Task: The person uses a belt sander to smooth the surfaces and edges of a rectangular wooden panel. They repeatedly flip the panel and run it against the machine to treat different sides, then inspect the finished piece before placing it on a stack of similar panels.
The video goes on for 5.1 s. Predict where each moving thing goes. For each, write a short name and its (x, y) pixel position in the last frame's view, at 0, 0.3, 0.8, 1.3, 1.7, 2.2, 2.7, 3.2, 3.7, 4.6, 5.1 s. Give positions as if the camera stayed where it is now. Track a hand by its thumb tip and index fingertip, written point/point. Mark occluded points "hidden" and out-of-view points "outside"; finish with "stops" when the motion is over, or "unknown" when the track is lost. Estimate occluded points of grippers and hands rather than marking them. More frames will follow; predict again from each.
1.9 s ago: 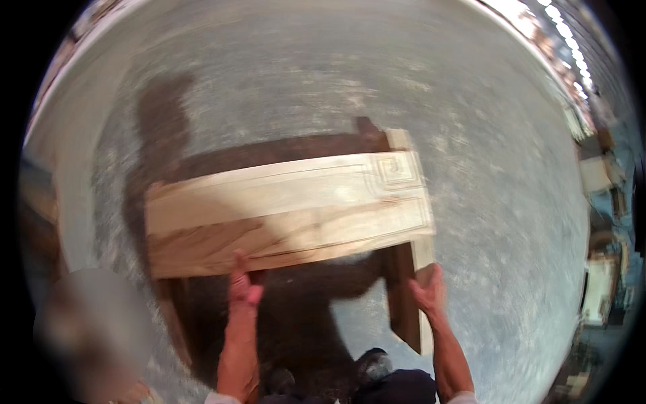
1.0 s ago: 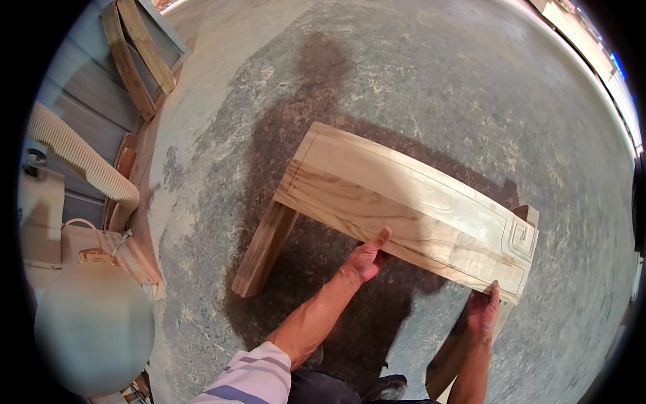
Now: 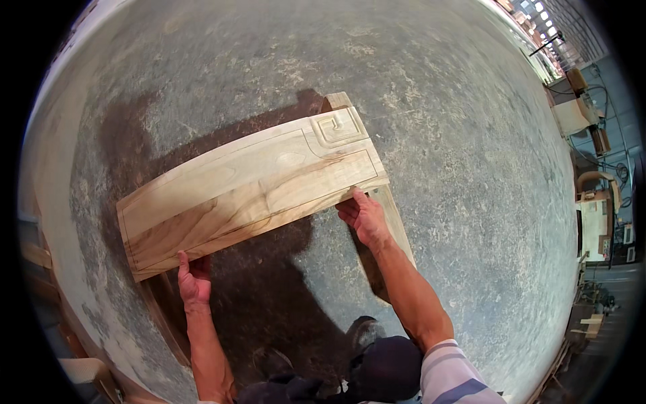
carved wooden panel with dark grain: (252, 190) (234, 190) (221, 196) stops
left hand: (179, 254)/(185, 243) (183, 255)/(191, 246) (227, 241)/(212, 228) (225, 258)/(213, 241) outside unknown
right hand: (357, 190)/(348, 193) (358, 194)/(349, 204) (331, 191)/(340, 167) (329, 227)/(336, 211) (499, 353)/(491, 352) (503, 401)/(487, 389) (504, 342)/(488, 342) outside unknown

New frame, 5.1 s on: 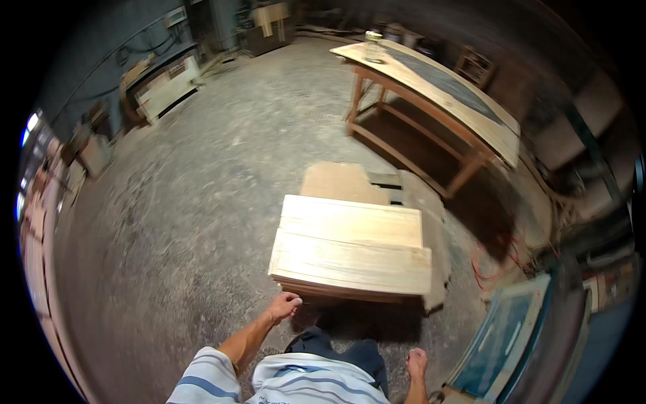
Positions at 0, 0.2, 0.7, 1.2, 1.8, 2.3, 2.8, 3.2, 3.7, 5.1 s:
pale carved wooden panel: (349, 266) (349, 266) (347, 269) (343, 270) (332, 272) (303, 276) (252, 326) (259, 373) outside outside
left hand: (300, 301)/(301, 304) (287, 307)/(287, 308) (303, 342)/(301, 343) (326, 309)/(318, 312) (337, 281)/(338, 289) (330, 293)/(330, 290) (292, 367)/(286, 355) outside outside outside
right hand: (411, 352)/(413, 350) (416, 326)/(419, 325) (423, 283)/(436, 277) (422, 282)/(431, 281) (425, 282)/(426, 290) (413, 258)/(409, 267) (377, 246)/(366, 256) (306, 279)/(302, 283) (221, 336)/(233, 340) outside

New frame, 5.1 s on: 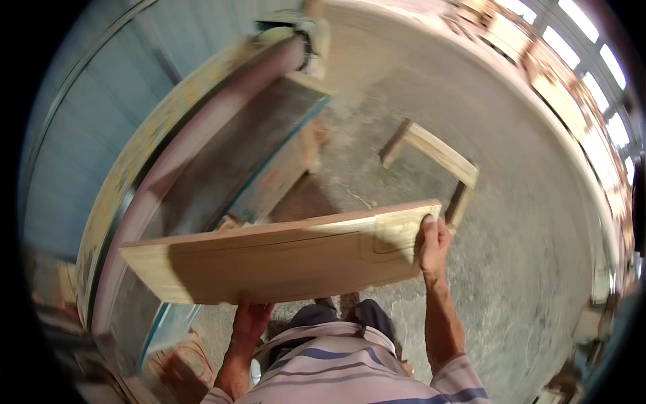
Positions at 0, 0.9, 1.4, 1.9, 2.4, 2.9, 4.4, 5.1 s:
pale carved wooden panel: (293, 258) (220, 216) (218, 210) (217, 209) (214, 200) (212, 192) (219, 177) (214, 179)
left hand: (244, 294)/(254, 283) (216, 267)/(219, 259) (221, 239)/(226, 232) (187, 302)/(189, 312) (175, 293)/(175, 303) (169, 284)/(168, 295) (171, 283)/(174, 288) (170, 281)/(173, 286)
right hand: (430, 218)/(420, 223) (290, 137)/(291, 133) (294, 126)/(297, 121) (307, 126)/(311, 124) (289, 123)/(299, 120) (280, 117)/(290, 115) (279, 117)/(287, 119) (271, 119)/(280, 121)

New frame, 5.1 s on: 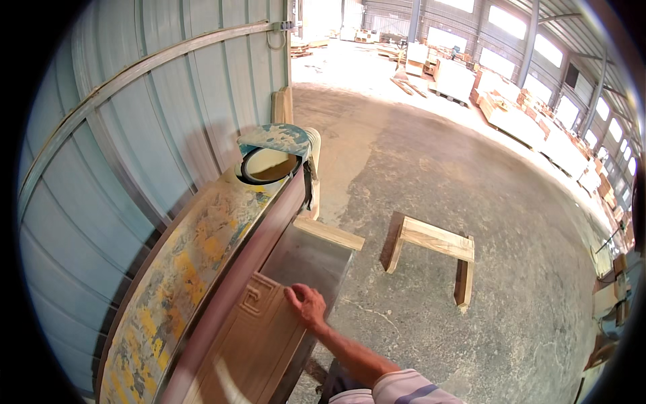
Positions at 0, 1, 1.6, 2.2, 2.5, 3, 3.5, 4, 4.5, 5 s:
pale carved wooden panel: (237, 359) (244, 358) (245, 370) (248, 369) (243, 378) (271, 398) (256, 394) (255, 371) (246, 389) outside
right hand: (288, 292)/(296, 288) (291, 295)/(297, 292) (302, 283)/(301, 283) (315, 266)/(314, 264) (299, 285)/(299, 286) (309, 320)/(311, 312) (295, 302)/(297, 291) (317, 263)/(301, 267) (306, 256)/(298, 249) (314, 233)/(303, 236)

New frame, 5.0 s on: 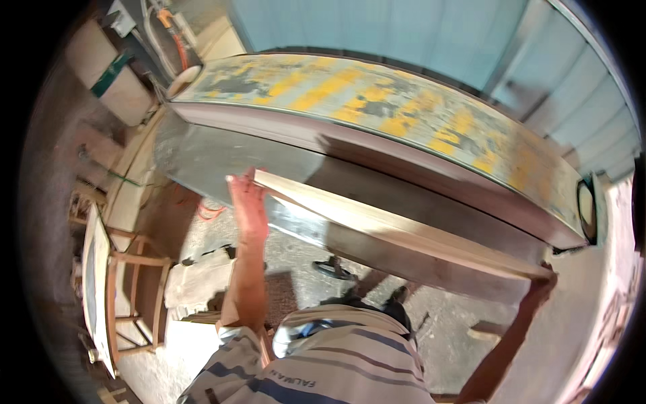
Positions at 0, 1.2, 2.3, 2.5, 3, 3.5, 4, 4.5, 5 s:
pale carved wooden panel: (399, 229) (418, 245) (425, 236) (429, 231) (411, 223) (426, 225) (410, 223) (420, 227) (422, 230)
left hand: (228, 180)/(250, 169) (295, 208)/(281, 197) (286, 217)/(276, 213) (291, 210)/(281, 206) (270, 199)/(264, 197) (285, 206)/(283, 210) (270, 199)/(267, 199) (300, 212)/(283, 205) (292, 210)/(282, 205)
right hand: (555, 273)/(547, 261) (508, 273)/(505, 279) (508, 281)/(511, 278) (513, 272)/(514, 272) (501, 264)/(502, 265) (510, 264)/(509, 266) (498, 261)/(499, 264) (523, 267)/(517, 267) (516, 272)/(513, 267)

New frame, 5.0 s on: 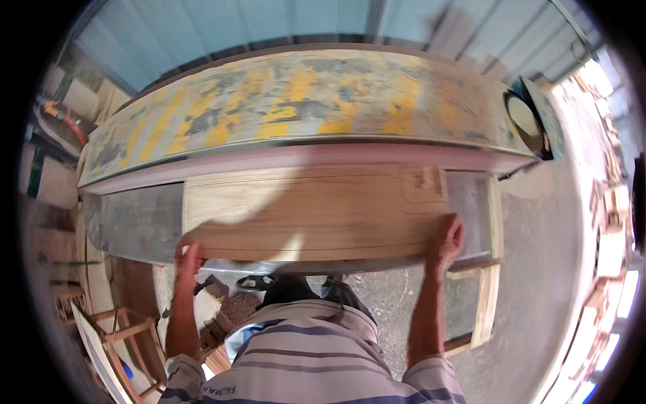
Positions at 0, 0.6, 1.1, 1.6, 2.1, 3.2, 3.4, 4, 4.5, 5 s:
pale carved wooden panel: (318, 216) (316, 213) (305, 216) (298, 255) (303, 248) (284, 228) (272, 234) (329, 269) (335, 239) (325, 232)
left hand: (197, 243)/(190, 239) (191, 245)/(191, 241) (186, 241)/(184, 240) (164, 273)/(166, 281) (137, 256)/(147, 249) (161, 224)/(169, 215) (139, 243)/(153, 226) (151, 279)/(148, 269) (188, 266)/(190, 265) (201, 260)/(191, 255)
right hand: (453, 222)/(449, 217) (454, 222)/(447, 218) (443, 222)/(442, 217) (420, 256)/(429, 249) (442, 233)/(440, 223) (499, 215)/(494, 203) (503, 211)/(494, 199) (488, 278)/(485, 262) (456, 261)/(460, 253) (450, 247)/(455, 242)

